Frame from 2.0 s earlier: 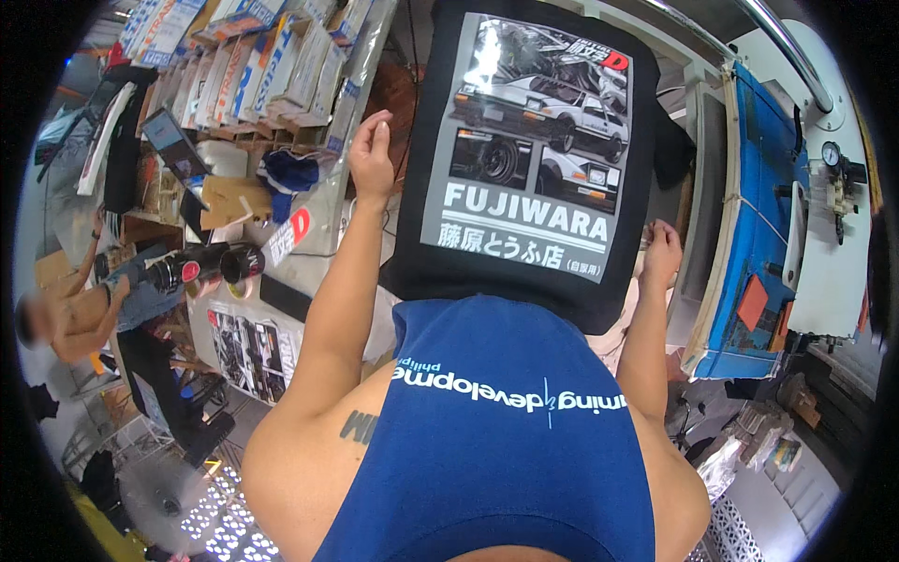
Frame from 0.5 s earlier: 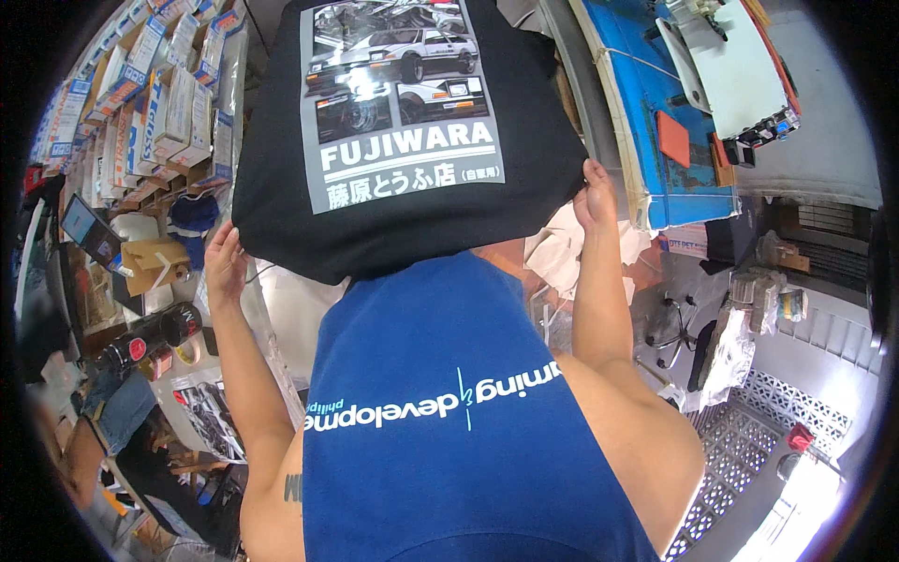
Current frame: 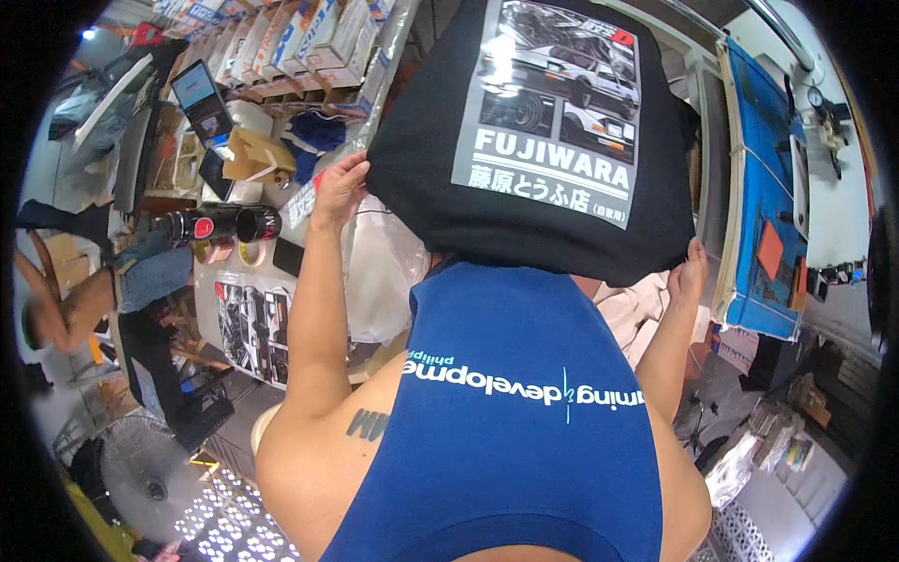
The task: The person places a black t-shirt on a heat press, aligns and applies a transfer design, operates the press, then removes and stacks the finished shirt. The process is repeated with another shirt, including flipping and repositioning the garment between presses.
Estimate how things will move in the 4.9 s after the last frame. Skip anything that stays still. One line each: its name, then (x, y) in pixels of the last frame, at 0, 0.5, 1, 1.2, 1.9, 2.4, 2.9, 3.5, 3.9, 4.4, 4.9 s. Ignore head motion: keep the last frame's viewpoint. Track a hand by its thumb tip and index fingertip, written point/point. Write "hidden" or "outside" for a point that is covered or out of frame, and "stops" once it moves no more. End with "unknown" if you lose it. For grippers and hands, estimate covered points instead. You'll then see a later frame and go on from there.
left hand: (364, 164)/(371, 153) (371, 167)/(374, 156) (459, 198)/(460, 177) (457, 199)/(459, 178) (424, 119)/(431, 124) (392, 27)/(420, 28) (381, 36)/(396, 38) (375, 37)/(386, 38) (389, 31)/(407, 31) (457, 163)/(462, 149) (467, 162)/(465, 153)
right hand: (694, 235)/(686, 228) (690, 234)/(687, 232) (610, 239)/(619, 222) (610, 240)/(618, 224) (662, 184)/(648, 193) (695, 128)/(681, 118) (709, 134)/(703, 128) (706, 135)/(700, 126) (708, 117)/(691, 106) (803, 266)/(805, 267) (792, 251)/(808, 265)

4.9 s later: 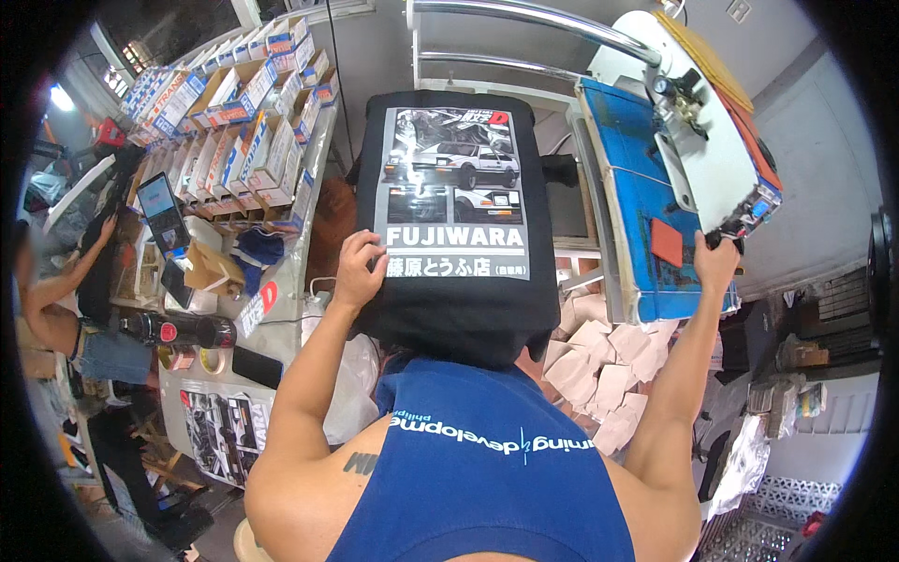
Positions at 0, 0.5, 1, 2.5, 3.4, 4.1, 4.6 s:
blue and white heat press head: (677, 183) (614, 167) (507, 165) (472, 171) (482, 121) (490, 130) (458, 155)
small black cloth with white label: hidden hidden hidden (343, 510) (345, 502) (320, 546) (180, 516)
left hand: (385, 258)/(382, 251) (381, 252)/(379, 239) (328, 382)/(322, 360) (444, 472)/(447, 475) (373, 502)/(371, 489) (321, 553)/(321, 548) (213, 551)/(202, 545)
right hand: (698, 233)/(719, 235) (618, 220)/(652, 210) (488, 214)/(554, 146) (467, 199)/(463, 171) (505, 160)/(522, 137) (491, 170)/(519, 128) (462, 196)/(489, 179)

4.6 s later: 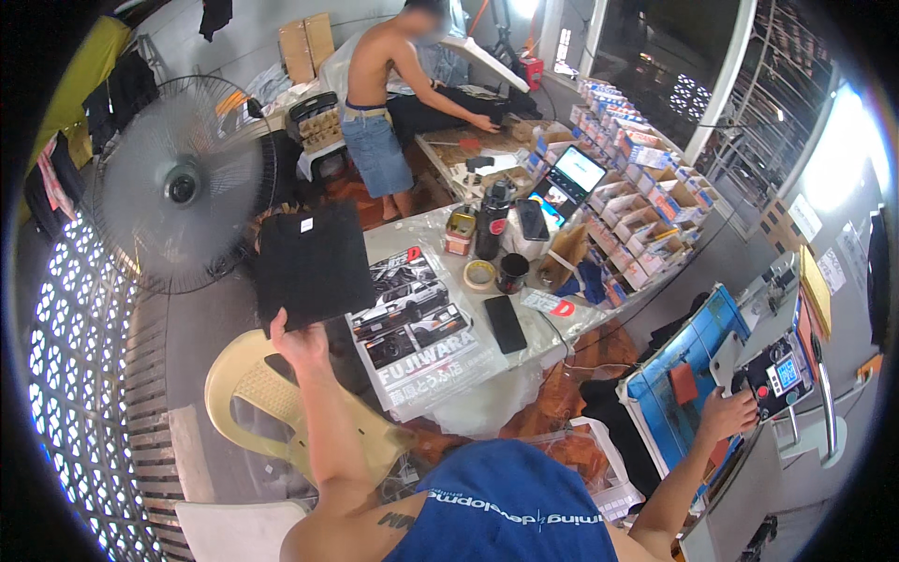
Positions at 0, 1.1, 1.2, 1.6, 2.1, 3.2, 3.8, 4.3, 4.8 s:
blue and white heat press head: (730, 372) (741, 380) (741, 379) (745, 378) (759, 383) (752, 381) (754, 380) (757, 385) (773, 461)
small black cloth with white label: (312, 267) (416, 318) stops
left hand: (283, 314)/(280, 296) (495, 456)/(485, 456) (495, 455)/(485, 455) (497, 454)/(486, 452) (501, 440)/(492, 443) (504, 427)/(496, 426) (529, 424)/(525, 419) (495, 439)/(490, 440) (538, 407)/(535, 411)
right hand: (728, 391)/(746, 395) (712, 381)/(723, 383) (711, 382)/(722, 383) (711, 379)/(719, 384) (738, 386)/(744, 389) (719, 387)/(722, 410) (723, 386)/(727, 406) (730, 405)/(733, 427) (759, 503)/(762, 506)

